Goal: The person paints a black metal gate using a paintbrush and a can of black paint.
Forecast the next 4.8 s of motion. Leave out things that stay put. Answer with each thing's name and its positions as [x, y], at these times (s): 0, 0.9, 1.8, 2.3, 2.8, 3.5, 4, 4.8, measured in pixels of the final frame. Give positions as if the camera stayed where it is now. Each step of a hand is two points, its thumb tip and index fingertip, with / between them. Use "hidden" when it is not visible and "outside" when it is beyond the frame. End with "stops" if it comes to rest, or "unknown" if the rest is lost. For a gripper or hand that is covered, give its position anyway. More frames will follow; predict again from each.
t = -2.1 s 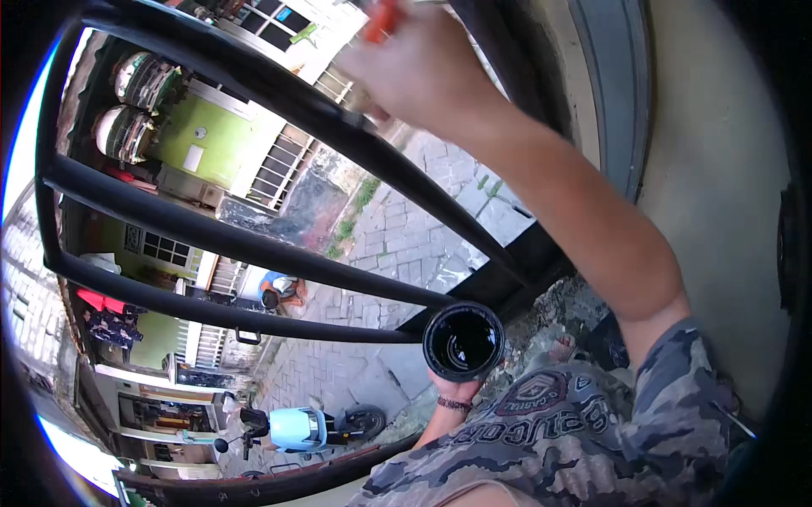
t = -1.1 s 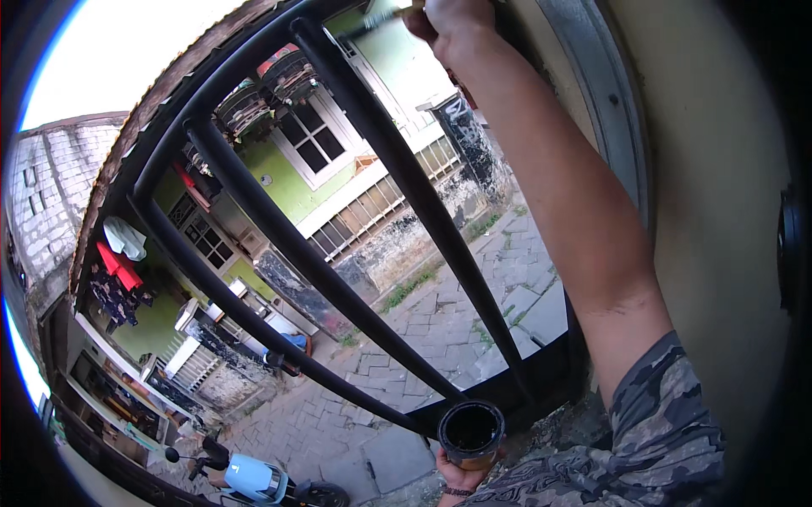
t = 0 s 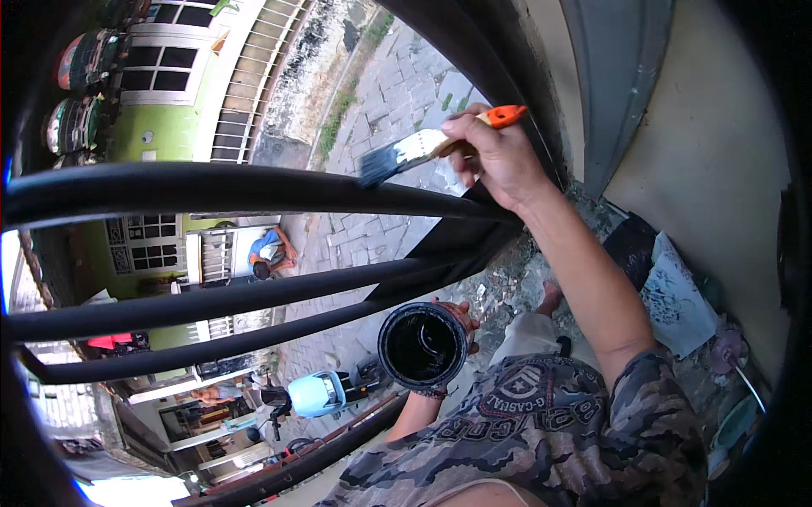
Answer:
paintbrush with orange-tipped handle: [441, 142] [471, 176] [519, 224] [517, 227] [526, 221] [502, 170] [450, 172] [280, 77]
open yellow can of black paint: [424, 345] [421, 335] [427, 333] [428, 333] [430, 334] [431, 333] [435, 328] [435, 319]
left hand: [425, 308]/[457, 301] [411, 302]/[444, 284] [427, 298]/[454, 284] [428, 302]/[453, 285] [429, 299]/[468, 287] [431, 304]/[456, 285] [434, 293]/[462, 283] [432, 293]/[470, 291]
right hand: [448, 127]/[457, 135] [483, 159]/[482, 167] [519, 215]/[522, 218] [522, 223]/[524, 223] [528, 216]/[530, 215] [495, 159]/[499, 166] [459, 146]/[457, 162] [279, 22]/[291, 54]

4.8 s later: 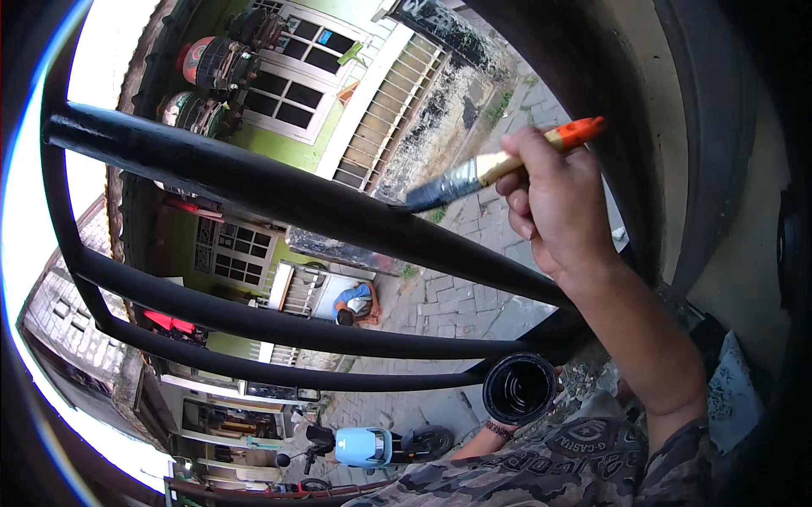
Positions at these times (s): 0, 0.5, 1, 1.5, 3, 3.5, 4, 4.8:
paintbrush with orange-tipped handle: [497, 165] [488, 170] [399, 120] [403, 109] [714, 429] [713, 418] hidden hidden
open yellow can of black paint: [520, 389] [520, 391] [524, 382] [537, 381] [712, 388] [715, 384] [716, 347] [606, 336]
left hand: [524, 365]/[556, 368] [536, 370]/[537, 371] [505, 367]/[544, 358] [514, 371]/[555, 357] [676, 323]/[733, 305] [679, 327]/[733, 309] [659, 304]/[699, 300] [556, 331]/[594, 310]
right hand: [503, 128]/[505, 151] [495, 134]/[498, 158] [393, 91]/[401, 122] [401, 76]/[415, 114] [702, 450]/[717, 443] [706, 438]/[720, 432] unknown

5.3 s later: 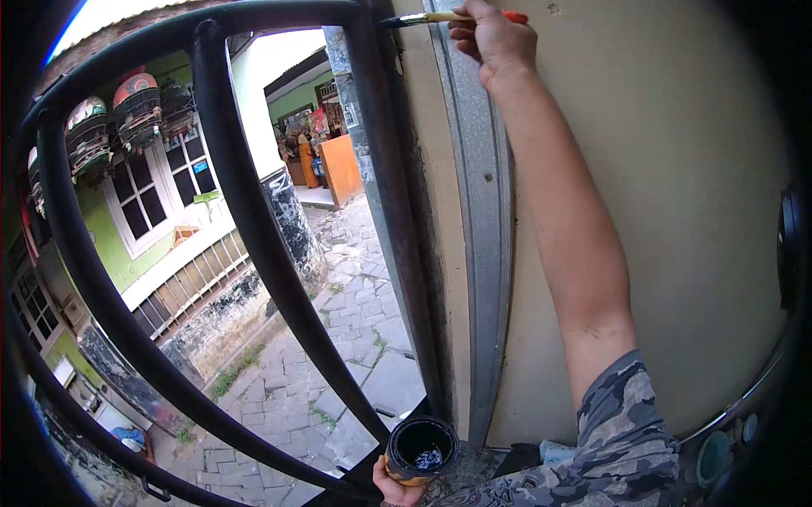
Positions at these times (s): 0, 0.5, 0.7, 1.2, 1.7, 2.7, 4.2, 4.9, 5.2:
paintbrush with orange-tipped handle: [444, 16] outside outside outside outside outside [424, 24] [419, 73] [419, 79]
right hand: [465, 1]/[459, 12] outside outside outside outside outside [458, 9]/[457, 25] [442, 59]/[451, 76] [424, 57]/[436, 73]

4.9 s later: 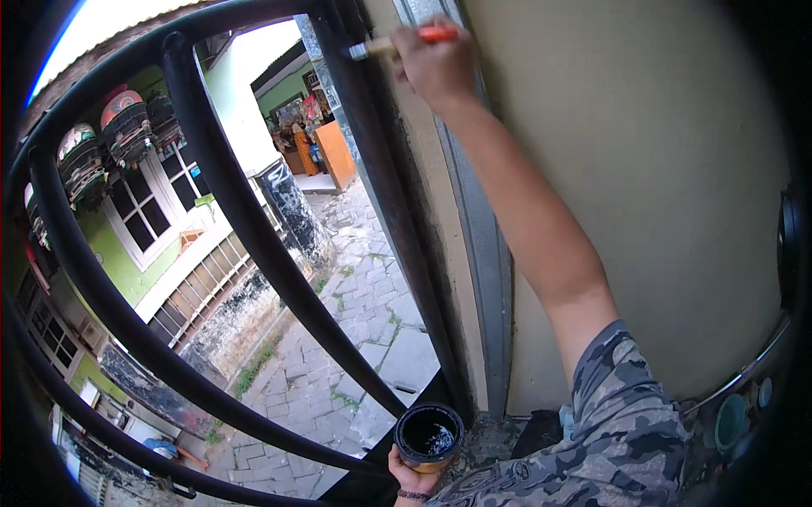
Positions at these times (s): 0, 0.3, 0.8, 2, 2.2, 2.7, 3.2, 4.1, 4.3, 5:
paintbrush with orange-tipped handle: [382, 47] [383, 53] [390, 24] [322, 21] [375, 173] [404, 254] [416, 277] [448, 431] [452, 427] [516, 366]
open yellow can of black paint: [428, 437] [429, 435] [431, 438] [447, 434] [454, 434] [455, 439] [458, 439] [459, 420] [462, 421] [456, 403]
left hand: [391, 448]/[422, 428] [393, 446]/[423, 427] [395, 448]/[423, 429] [409, 442]/[435, 424] [414, 444]/[440, 426] [417, 446]/[440, 433] [416, 446]/[439, 430] [402, 418]/[430, 396] [407, 421]/[438, 398] [406, 415]/[430, 395]
right hand: [402, 30]/[414, 45] [385, 30]/[399, 44] [393, 14]/[407, 27] [348, 46]/[341, 45] [384, 155]/[375, 150] [413, 231]/[406, 227] [428, 259]/[419, 256] [464, 441]/[458, 435] [467, 434]/[460, 430] [542, 354]/[537, 350]

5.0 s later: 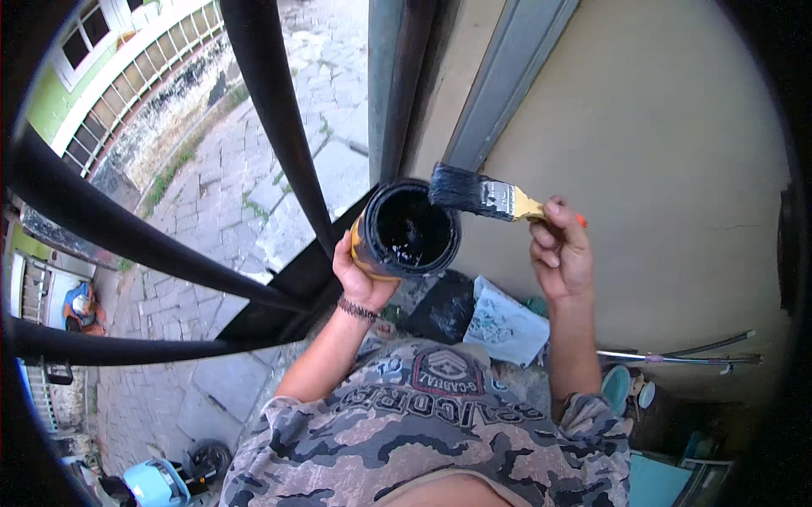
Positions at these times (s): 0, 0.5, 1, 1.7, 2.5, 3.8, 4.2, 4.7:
paintbrush with orange-tipped handle: [515, 204] outside outside outside [434, 86] hidden outside [448, 82]
open yellow can of black paint: [406, 231] [385, 263] [378, 268] [380, 272] [370, 281] stops
left hand: [342, 232]/[376, 212] [334, 262]/[362, 244] [328, 267]/[356, 250] [332, 272]/[359, 255] [322, 280]/[348, 264] [328, 289]/[351, 273] [331, 288]/[357, 272] [323, 286]/[349, 267]
right hand: [554, 204]/[544, 197] [572, 2]/outside [512, 20]/[512, 9] outside [441, 107]/[444, 96] unknown

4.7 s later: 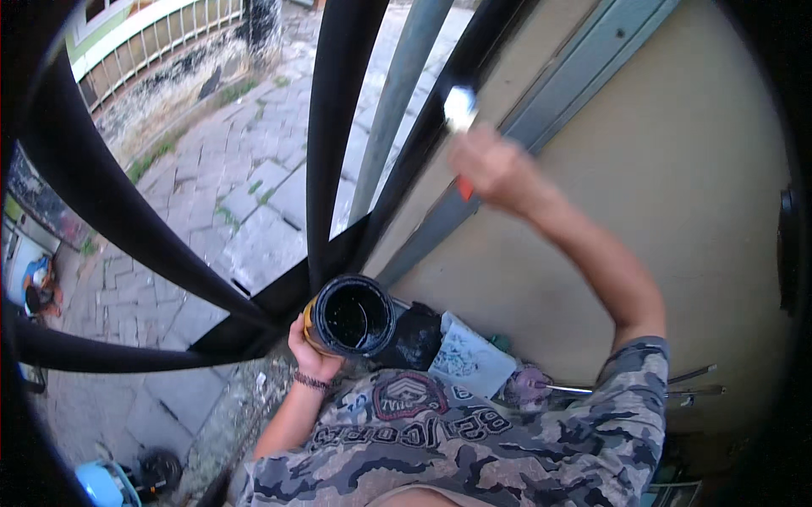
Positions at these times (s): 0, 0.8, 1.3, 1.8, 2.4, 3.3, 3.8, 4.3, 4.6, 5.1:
paintbrush with orange-tipped handle: [462, 129] [477, 247] [398, 312] [411, 314] [456, 283] [429, 175] [451, 167] [425, 206] [423, 177] [408, 204]
open yellow can of black paint: [349, 317] [356, 303] [386, 305] [386, 302] [355, 304] [335, 341] [320, 340] [328, 337] [308, 348] [292, 351]
left hand: [297, 313]/[325, 296] [296, 296]/[328, 281] [329, 280]/[371, 260] [330, 281]/[366, 263] [306, 289]/[338, 279] [329, 300]/[365, 310] [319, 300]/[348, 304] [332, 303]/[351, 298] [305, 313]/[325, 305] [294, 311]/[316, 306]
right hand: [470, 162]/[459, 154] [489, 271]/[493, 255] [415, 333]/[410, 322] [426, 326]/[427, 317] [476, 288]/[468, 284] [438, 173]/[440, 179] [466, 172]/[464, 178] [435, 203]/[436, 212] [433, 193]/[435, 198] [421, 217]/[423, 222]

